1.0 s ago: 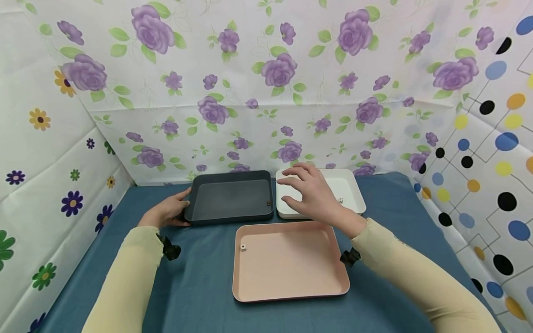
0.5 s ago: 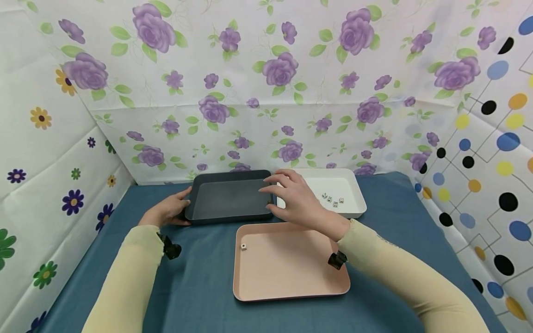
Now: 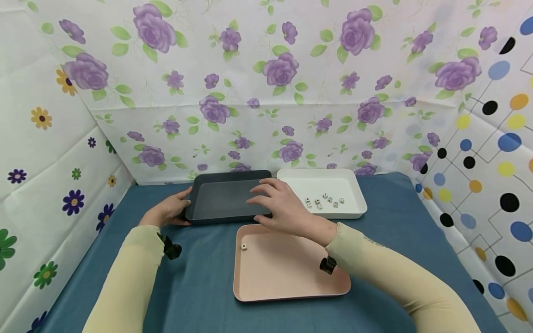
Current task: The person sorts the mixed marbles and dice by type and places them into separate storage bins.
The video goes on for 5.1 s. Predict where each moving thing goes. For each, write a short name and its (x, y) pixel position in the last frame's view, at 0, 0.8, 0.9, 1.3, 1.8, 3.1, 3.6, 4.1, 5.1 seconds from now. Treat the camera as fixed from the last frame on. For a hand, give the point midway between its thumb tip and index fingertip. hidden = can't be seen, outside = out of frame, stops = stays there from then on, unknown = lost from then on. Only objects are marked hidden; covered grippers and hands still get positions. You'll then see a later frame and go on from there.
small white die: (244, 247) (244, 247) (244, 247) (244, 247) (244, 247) hidden (248, 239) (248, 223) (268, 203)
right hand: (249, 209) (246, 230) (245, 233) (243, 239) (242, 244) (243, 243) (248, 234) (249, 220) (269, 201)

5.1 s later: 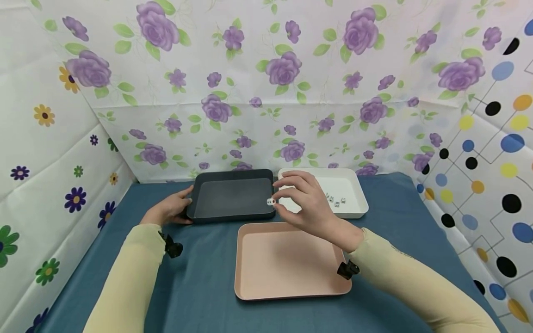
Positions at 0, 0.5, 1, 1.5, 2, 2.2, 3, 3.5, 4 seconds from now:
small white die: (271, 202) (288, 195) (302, 185) (315, 172) (325, 174) (327, 176) (328, 192) (327, 198) hidden
right hand: (271, 200) (289, 194) (303, 183) (315, 173) (323, 176) (326, 177) (327, 193) (326, 199) unknown

